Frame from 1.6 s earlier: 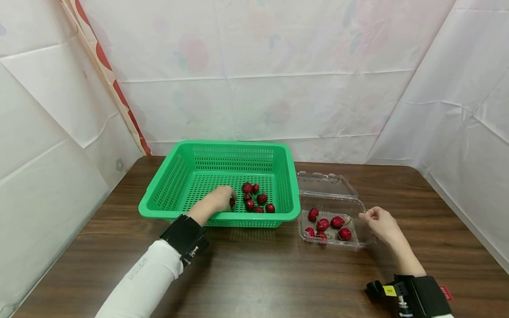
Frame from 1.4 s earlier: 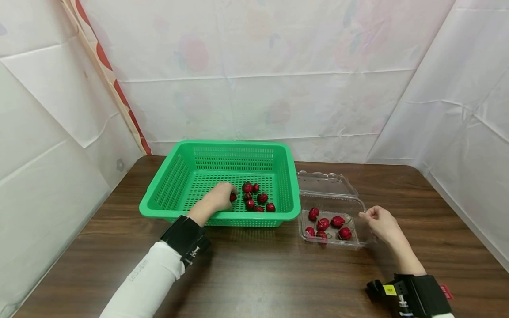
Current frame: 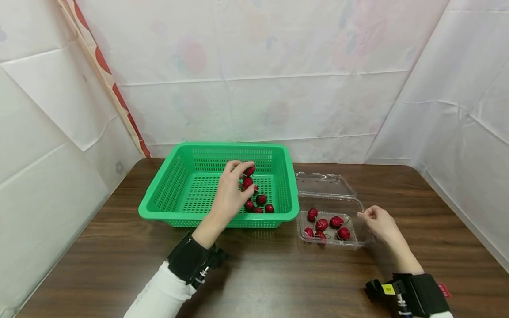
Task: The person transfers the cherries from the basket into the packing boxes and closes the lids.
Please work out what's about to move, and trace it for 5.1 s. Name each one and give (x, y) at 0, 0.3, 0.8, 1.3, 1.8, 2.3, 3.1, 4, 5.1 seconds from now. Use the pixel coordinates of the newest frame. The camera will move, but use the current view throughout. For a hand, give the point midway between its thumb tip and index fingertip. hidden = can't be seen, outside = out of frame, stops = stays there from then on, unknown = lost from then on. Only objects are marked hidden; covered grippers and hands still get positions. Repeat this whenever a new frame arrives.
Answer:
small bunch of red cherries: (249, 177) (264, 180) (292, 191) (317, 203) (331, 211) (335, 216) (338, 220) hidden hidden
left hand: (248, 175) (264, 179) (292, 190) (318, 202) (332, 211) (333, 215) (332, 223) (336, 230) (311, 200)

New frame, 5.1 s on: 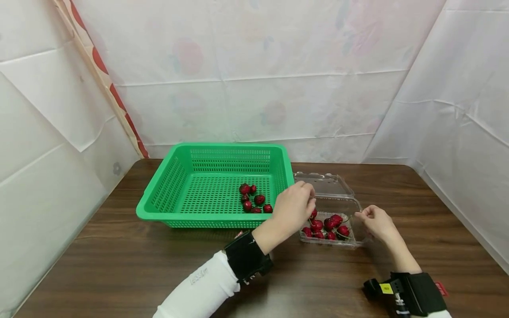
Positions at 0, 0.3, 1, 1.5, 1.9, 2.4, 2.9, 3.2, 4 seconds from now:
left hand: (308, 200) (293, 194) (254, 198) (245, 204) (243, 208) (243, 206) (243, 205) (242, 207) (247, 205)

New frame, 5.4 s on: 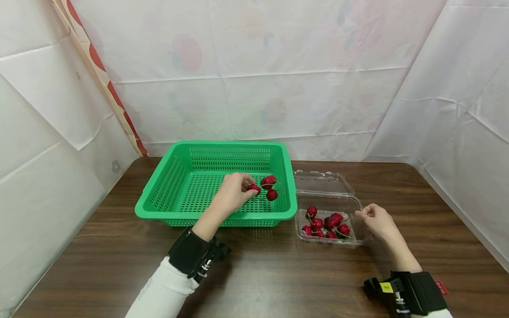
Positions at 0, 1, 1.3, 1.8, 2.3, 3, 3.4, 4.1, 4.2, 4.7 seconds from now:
bunch of four red cherries: (266, 187) (283, 181) (294, 183) (309, 189) (320, 196) (335, 207) (334, 209) (334, 214) (334, 214) (337, 218)
left hand: (250, 190) (268, 186) (279, 189) (296, 195) (309, 202) (324, 213) (324, 216) (323, 221) stops

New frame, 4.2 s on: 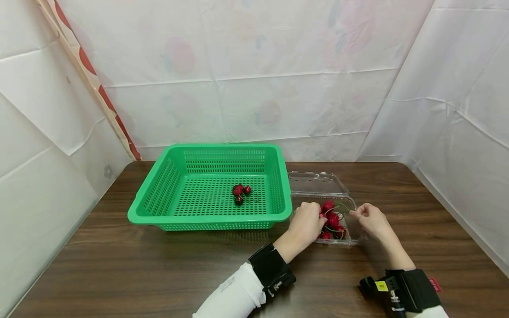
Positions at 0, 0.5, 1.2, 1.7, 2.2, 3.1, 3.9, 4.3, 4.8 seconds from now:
left hand: (317, 222) (315, 222) (316, 224) (319, 223) (306, 211) (258, 189) (234, 189) (233, 190) (234, 194)

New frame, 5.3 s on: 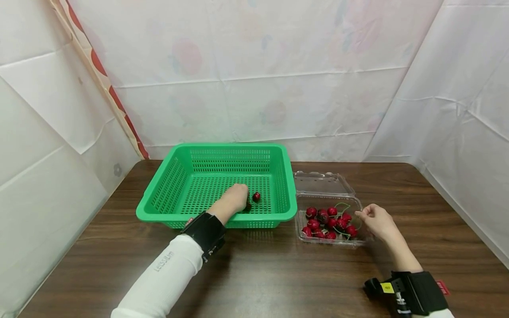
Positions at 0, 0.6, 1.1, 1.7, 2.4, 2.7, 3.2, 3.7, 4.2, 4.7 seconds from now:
small bunch of red cherries: hidden (246, 199) (245, 200) (251, 194) (273, 191) (288, 191) (310, 195) (322, 202) (328, 208) (328, 217)
left hand: (238, 201) (235, 201) (239, 199) (246, 193) (267, 191) (283, 191) (306, 195) (321, 203) (325, 208) (323, 216)

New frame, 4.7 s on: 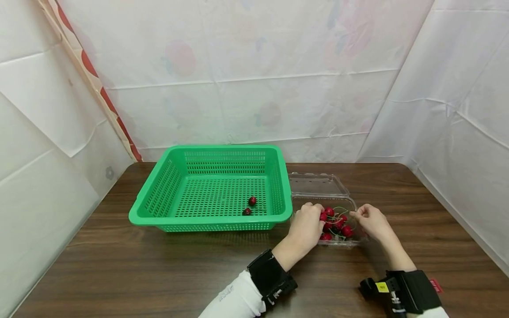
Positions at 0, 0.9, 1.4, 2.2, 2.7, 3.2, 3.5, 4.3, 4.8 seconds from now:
left hand: (319, 217) (319, 228) (317, 225) (298, 200) (273, 189) (255, 190) (250, 194) (251, 204) (248, 206)

